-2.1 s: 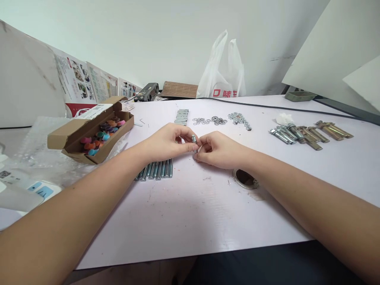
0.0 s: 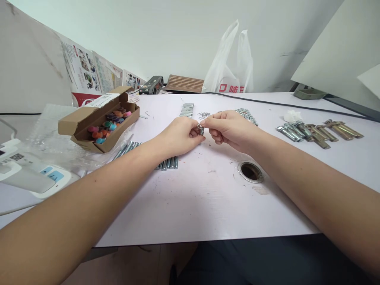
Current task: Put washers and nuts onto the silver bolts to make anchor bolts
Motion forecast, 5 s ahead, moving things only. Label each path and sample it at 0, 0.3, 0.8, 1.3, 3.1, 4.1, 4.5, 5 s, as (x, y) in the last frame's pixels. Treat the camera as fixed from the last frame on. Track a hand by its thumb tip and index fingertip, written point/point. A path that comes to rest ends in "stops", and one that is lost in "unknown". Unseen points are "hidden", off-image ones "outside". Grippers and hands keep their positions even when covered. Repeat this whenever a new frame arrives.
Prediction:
silver hex nut: hidden hidden hidden hidden (254, 123) (201, 126) stops
left hand: (203, 138)/(201, 139) (204, 138)/(199, 140) (202, 139)/(194, 141) (201, 140)/(196, 142) (204, 139)/(197, 142) (204, 139)/(198, 141) (203, 139)/(196, 141) (203, 139)/(193, 140)
right hand: (202, 126)/(216, 132) (201, 128)/(220, 131) (224, 120)/(222, 118) (213, 120)/(213, 121) (250, 124)/(260, 124) (205, 130)/(196, 130) (200, 131)/(199, 129) (199, 132)/(204, 131)

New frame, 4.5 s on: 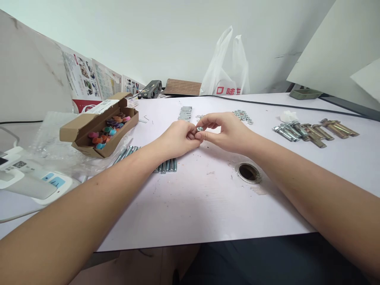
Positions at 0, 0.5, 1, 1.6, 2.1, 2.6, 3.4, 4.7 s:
silver bolt: (199, 133) (200, 133) (201, 133) (200, 136) (201, 136) (201, 135) (278, 136) (281, 132)
silver bolt: (175, 165) (175, 165) (175, 165) (175, 165) (175, 165) (175, 165) (175, 165) (185, 152)
left hand: (201, 142)/(194, 144) (201, 142)/(191, 143) (202, 143)/(193, 144) (205, 143)/(196, 144) (205, 143)/(196, 145) (204, 142)/(195, 145) (204, 147)/(198, 144) (182, 147)/(171, 149)
right hand: (198, 134)/(197, 132) (197, 135)/(202, 134) (198, 138)/(205, 130) (214, 103)/(229, 132) (218, 101)/(228, 130) (207, 120)/(214, 132) (255, 115)/(266, 129) (188, 157)/(200, 160)

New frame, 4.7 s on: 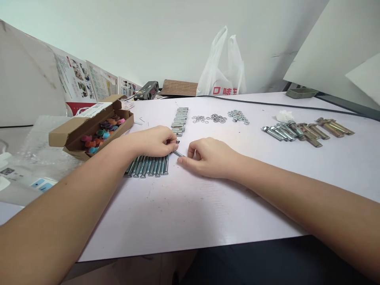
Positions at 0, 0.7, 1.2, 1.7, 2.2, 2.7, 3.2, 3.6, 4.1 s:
silver bolt: (179, 154) (197, 142) (192, 143) (192, 140) (196, 143) (194, 141) (196, 143) stops
silver anchor sleeve: hidden (174, 139) (192, 127) (191, 131) (196, 142) stops
small metal washer: hidden hidden hidden hidden hidden hidden (206, 125) (196, 134) (197, 139)
left hand: (176, 149)/(166, 152) (174, 143)/(178, 142) (197, 119)/(194, 126) (197, 122)/(194, 126) (196, 150)/(195, 148) (194, 150)/(192, 145) (201, 148)/(196, 146) (199, 149)/(198, 145) (199, 148)/(194, 145)
right hand: (182, 160)/(195, 163) (195, 139)/(198, 145) (189, 145)/(194, 148) (190, 146)/(196, 149) (210, 148)/(204, 146) (221, 123)/(224, 123) (204, 125)/(219, 131) (195, 134)/(210, 144) (238, 118)/(239, 119)

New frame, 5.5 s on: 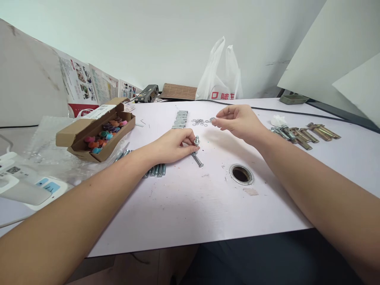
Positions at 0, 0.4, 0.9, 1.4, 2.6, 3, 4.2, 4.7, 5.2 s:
silver bolt: (197, 143) (197, 144) (197, 145) (197, 144) (198, 145) (202, 146) hidden (269, 141) (269, 136)
silver anchor sleeve: (197, 142) hidden hidden hidden hidden hidden hidden (269, 141) (269, 138)
silver hex nut: (213, 120) (198, 140) (198, 141) (198, 139) (198, 142) (203, 144) hidden hidden hidden
left hand: (200, 149)/(193, 147) (200, 149)/(197, 147) (199, 149)/(197, 147) (200, 149)/(193, 148) (201, 150)/(193, 149) (203, 152)/(198, 151) (191, 132)/(185, 140) (176, 121)/(171, 140) unknown
right hand: (212, 125)/(217, 121) (197, 141)/(200, 131) (198, 138)/(202, 141) (203, 121)/(213, 140) (217, 106)/(231, 138) (208, 121)/(223, 145) unknown

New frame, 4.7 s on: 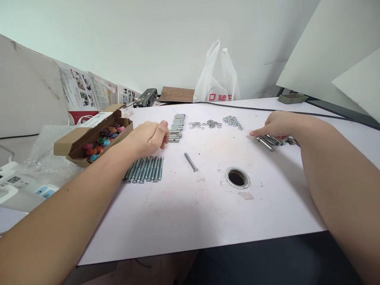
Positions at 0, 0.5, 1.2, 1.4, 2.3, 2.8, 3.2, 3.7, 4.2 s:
silver bolt: (191, 162) (191, 162) (194, 164) (194, 161) (188, 151) (190, 156) (193, 158) (191, 152) (192, 152)
silver anchor sleeve: (173, 140) (173, 140) (173, 140) (173, 140) (189, 138) (190, 151) (195, 155) (192, 149) (193, 149)
right hand: (251, 136)/(272, 135) (194, 147)/(209, 154) (197, 165)/(208, 169) (198, 163)/(208, 166) (194, 162)/(199, 162) (198, 164)/(199, 164) (209, 137)/(203, 134) (204, 129)/(204, 129) (204, 130)/(205, 131)

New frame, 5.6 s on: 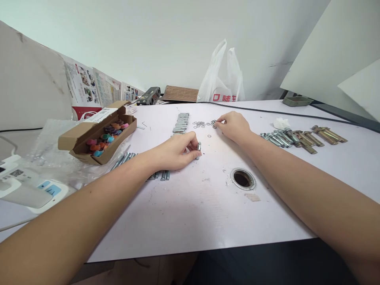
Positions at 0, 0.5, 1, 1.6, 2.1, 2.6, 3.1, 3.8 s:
silver bolt: (198, 151) (199, 151) (199, 150) (198, 150) (199, 150) (197, 144) stops
flat metal washer: (215, 125) (215, 125) (200, 133) (199, 146) (200, 146) (197, 139) stops
small spring washer: (209, 136) (209, 136) (209, 136) (209, 136) (208, 137) (196, 134) (197, 135) (198, 139)
right hand: (217, 124)/(216, 125) (217, 126)/(216, 126) (197, 130)/(208, 132) (206, 133)/(216, 138) (207, 138)/(213, 141) (195, 130)/(206, 141) (194, 134)/(200, 143) (241, 128)/(241, 125)

